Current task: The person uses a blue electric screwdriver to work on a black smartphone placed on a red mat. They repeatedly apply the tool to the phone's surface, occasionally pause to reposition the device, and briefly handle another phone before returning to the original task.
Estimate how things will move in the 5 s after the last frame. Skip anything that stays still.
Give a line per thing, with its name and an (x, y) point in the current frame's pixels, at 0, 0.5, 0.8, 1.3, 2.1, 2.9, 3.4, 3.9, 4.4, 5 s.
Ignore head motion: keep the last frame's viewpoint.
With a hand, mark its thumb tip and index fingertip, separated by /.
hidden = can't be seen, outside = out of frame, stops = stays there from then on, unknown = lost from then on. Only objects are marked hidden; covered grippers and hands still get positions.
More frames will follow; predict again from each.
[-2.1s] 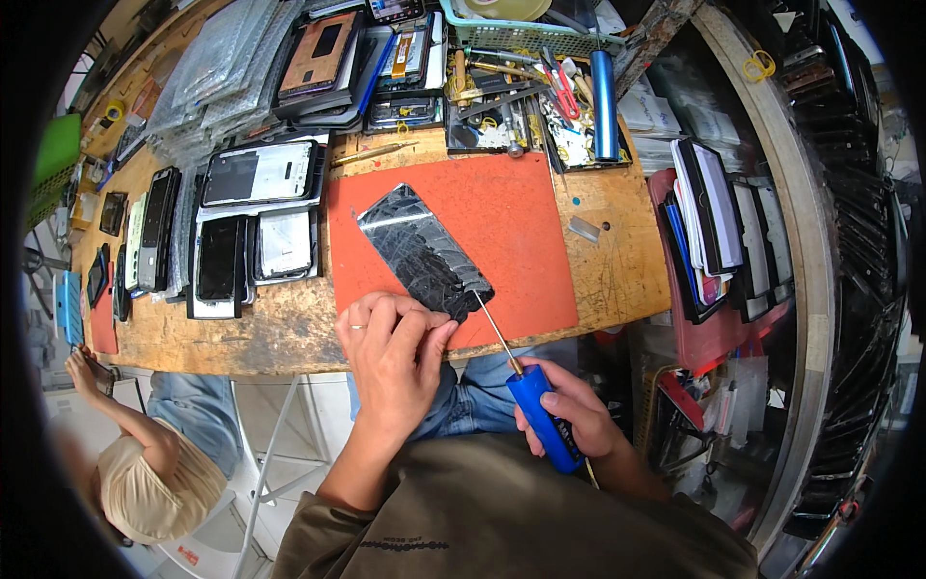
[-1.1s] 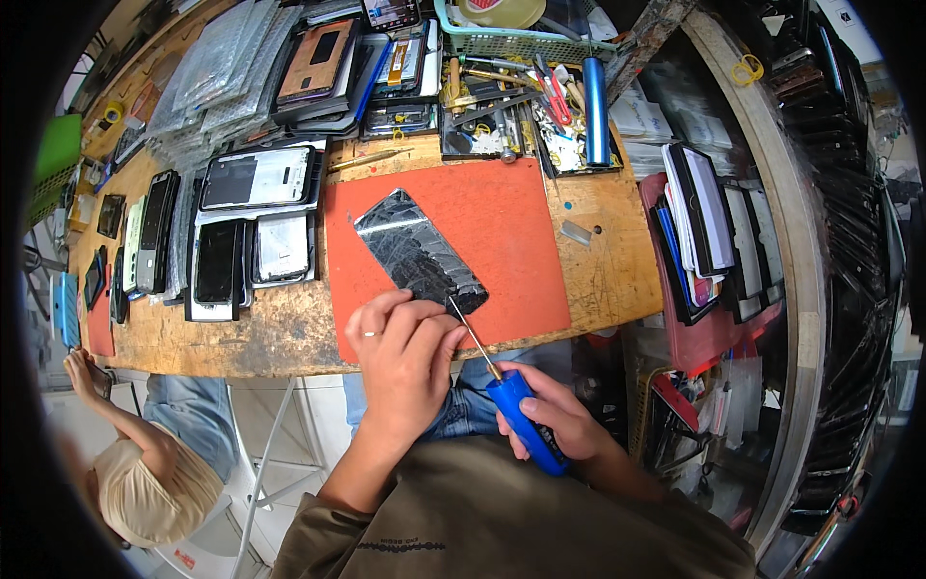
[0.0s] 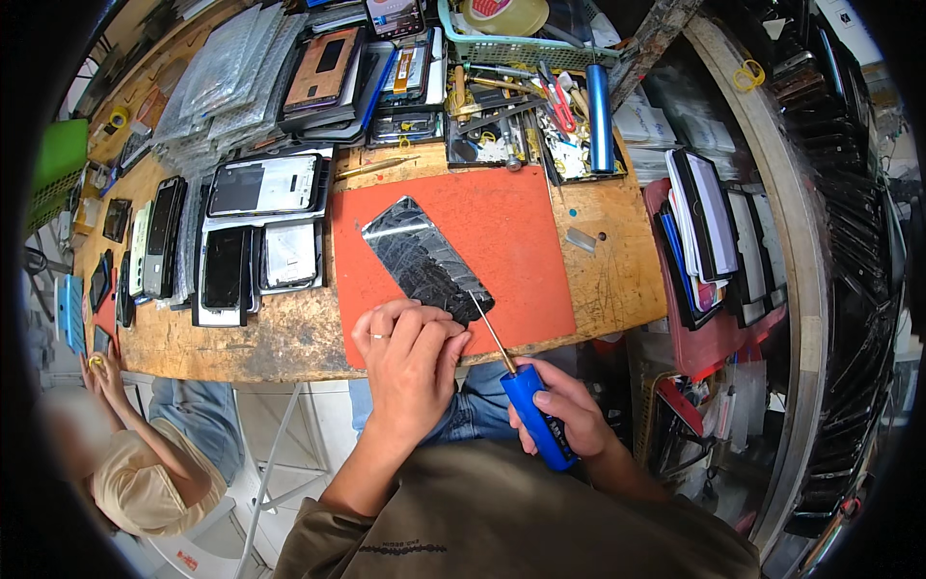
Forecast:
blue electric screwdriver: (538, 415) (513, 446) (513, 437) (522, 423) (536, 419) (539, 420) (540, 420) (518, 443) (535, 375) (476, 417)
left hand: (464, 337)/(455, 332) (416, 353)/(423, 365) (371, 314)/(380, 320) (448, 339)/(441, 334) (449, 339)/(440, 334) (449, 339)/(440, 334) (448, 339)/(439, 334) (464, 359)/(461, 368) (441, 417)/(423, 432) (403, 380)/(400, 373)
right hand: (537, 396)/(510, 362) (508, 447)/(468, 406) (508, 424)/(473, 390) (520, 401)/(493, 371) (537, 395)/(512, 361) (540, 397)/(514, 364) (544, 397)/(518, 363) (515, 446)/(486, 394) (527, 379)/(530, 309) (478, 431)/(468, 361)

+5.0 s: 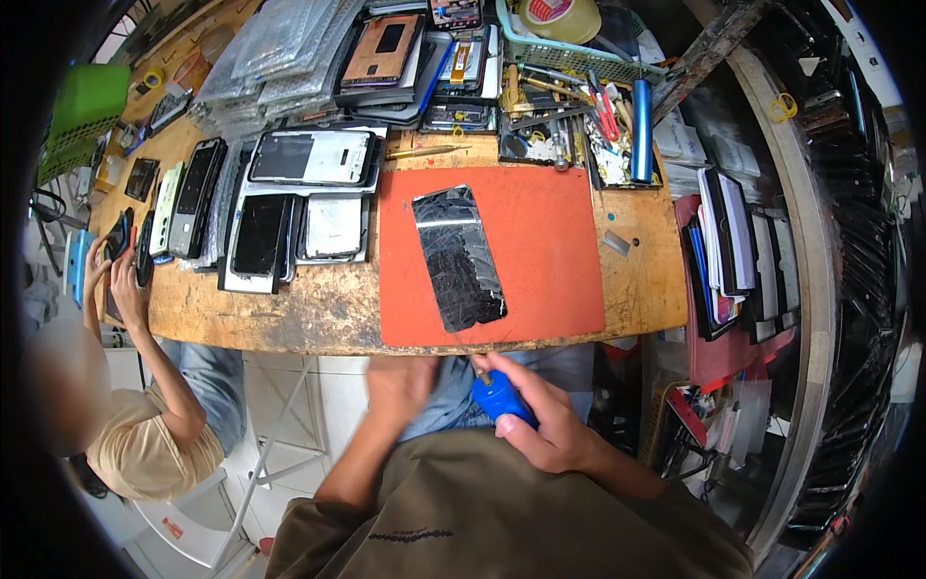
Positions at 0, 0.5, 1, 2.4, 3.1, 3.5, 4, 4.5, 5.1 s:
blue electric screwdriver: (502, 404) (564, 391) (554, 423) (542, 436) (546, 435) stops
cracked black smartphone screen: (459, 259) (479, 255) (498, 284) stops
left hand: (423, 365)/(420, 359) (499, 312)/(483, 236) (455, 335)/(448, 291) (463, 316)/(446, 289) (472, 320)/(448, 292) (453, 303)/(447, 290) (476, 325)/(446, 290) (470, 316)/(447, 289) (466, 311)/(446, 291)
right hand: (503, 418)/(499, 348) (563, 388)/(562, 327) (554, 416)/(529, 375) (536, 423)/(509, 390) unknown

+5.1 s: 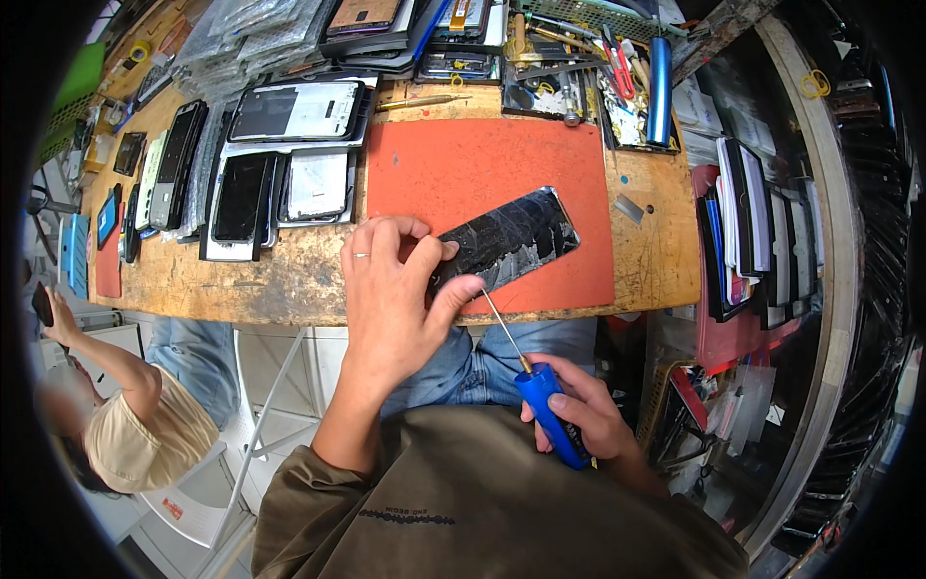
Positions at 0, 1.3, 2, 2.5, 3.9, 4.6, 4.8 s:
blue electric screwdriver: (550, 414) (562, 410) (505, 405) (554, 396) stops
left hand: (463, 277)/(440, 254) (475, 279)/(445, 256) (383, 272)/(399, 290) (428, 286)/(425, 271) (438, 285)/(430, 279) stops
right hand: (550, 398)/(527, 357) (565, 394)/(539, 354) (503, 415)/(472, 347) (554, 383)/(529, 336) (546, 380)/(523, 338) (544, 383)/(521, 342) (550, 379)/(528, 339)

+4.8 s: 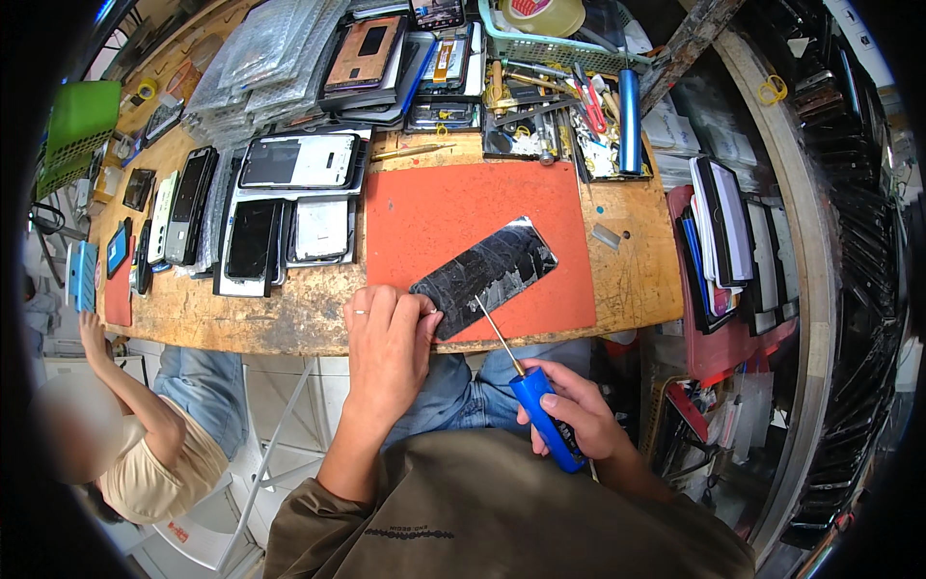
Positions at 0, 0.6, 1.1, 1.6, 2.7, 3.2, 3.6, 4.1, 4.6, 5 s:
blue electric screwdriver: (547, 418) (507, 434) (545, 404) (555, 385) (543, 405) (506, 432) (551, 419) stops
left hand: (433, 318)/(426, 313) (429, 340)/(445, 366) (161, 350)/(189, 360) (244, 297)/(256, 286) (328, 276)/(334, 277) (429, 368)/(436, 357) (389, 352)/(379, 327) (461, 346)/(445, 278) (459, 345)/(452, 293) (477, 294)/(449, 290)
right hand: (541, 400)/(521, 364) (501, 439)/(470, 386) (546, 398)/(520, 343) (554, 375)/(538, 322) (534, 401)/(519, 348) (504, 448)/(468, 389) (542, 407)/(514, 368) (545, 400)/(520, 367) stops

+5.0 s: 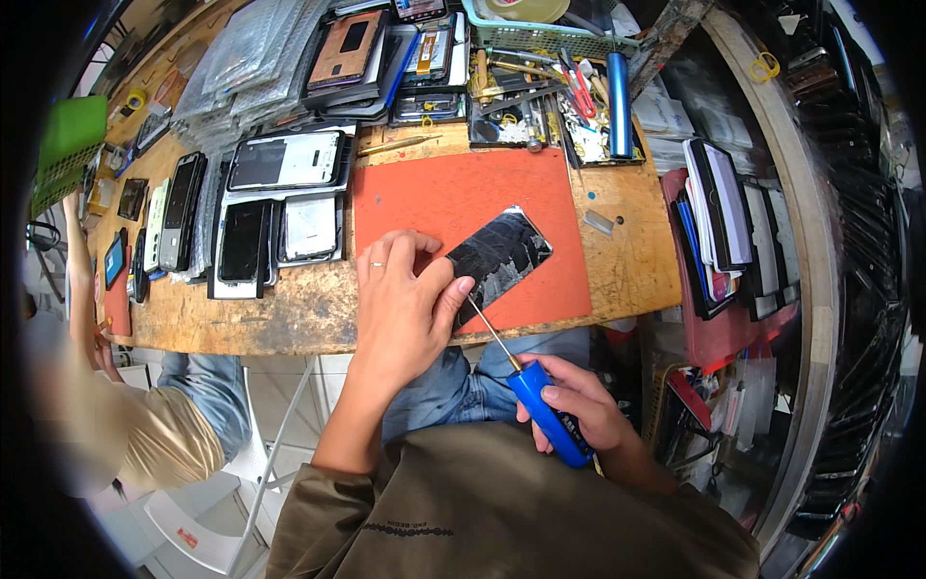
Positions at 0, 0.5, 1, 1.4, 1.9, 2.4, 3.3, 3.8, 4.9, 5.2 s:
blue electric screwdriver: (548, 413) (549, 410) (553, 411) (552, 415) (550, 414) (550, 412) (566, 407) (569, 406) (568, 408) (575, 402)
left hand: (468, 286)/(440, 283) (465, 289)/(453, 263) (470, 285)/(464, 254) (470, 283)/(461, 256) (474, 282)/(460, 256) (473, 277)/(461, 253) (475, 279)/(459, 253) (487, 291)/(458, 252) (486, 285)/(465, 256) (481, 281)/(462, 253)
right hand: (542, 391)/(517, 359) (546, 388)/(518, 356) (547, 390)/(520, 358) (545, 393)/(519, 362) (544, 392)/(518, 359) (543, 391)/(521, 358) (563, 392)/(537, 356) (564, 390)/(539, 354) (563, 395)/(539, 358) (572, 386)/(549, 350)

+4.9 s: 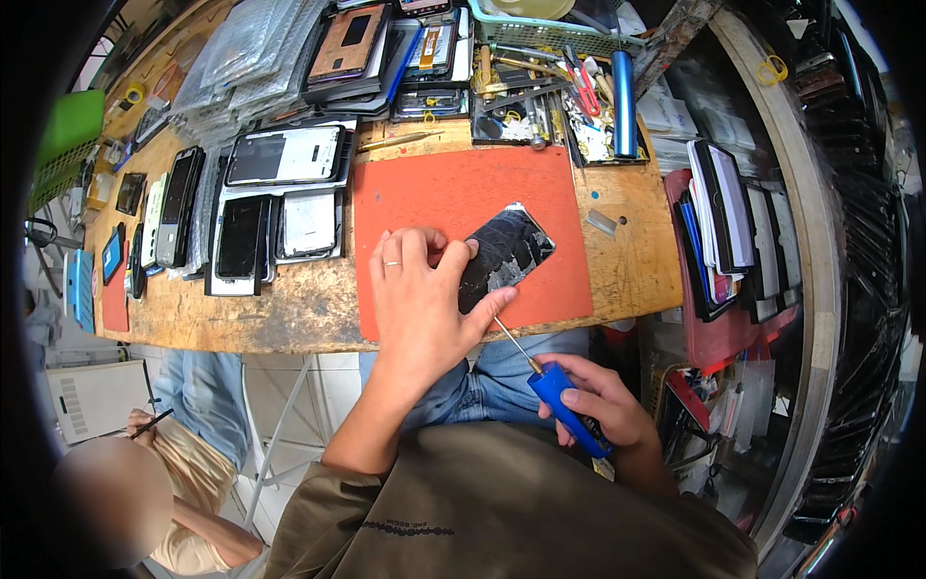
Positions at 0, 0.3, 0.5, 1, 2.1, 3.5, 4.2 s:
blue electric screwdriver: (567, 408) (575, 403) (574, 403) (579, 400) (540, 417) (636, 258) (631, 259)
left hand: (487, 283)/(466, 254) (482, 280)/(463, 252) (487, 283)/(467, 252) (493, 282)/(467, 254) (406, 311)/(402, 309) (411, 324)/(414, 311) (429, 280)/(427, 272)
right hand: (563, 396)/(539, 358) (572, 387)/(549, 350) (572, 388)/(549, 351) (575, 386)/(552, 348) (535, 411)/(505, 367) (657, 229)/(644, 192) (648, 229)/(636, 190)

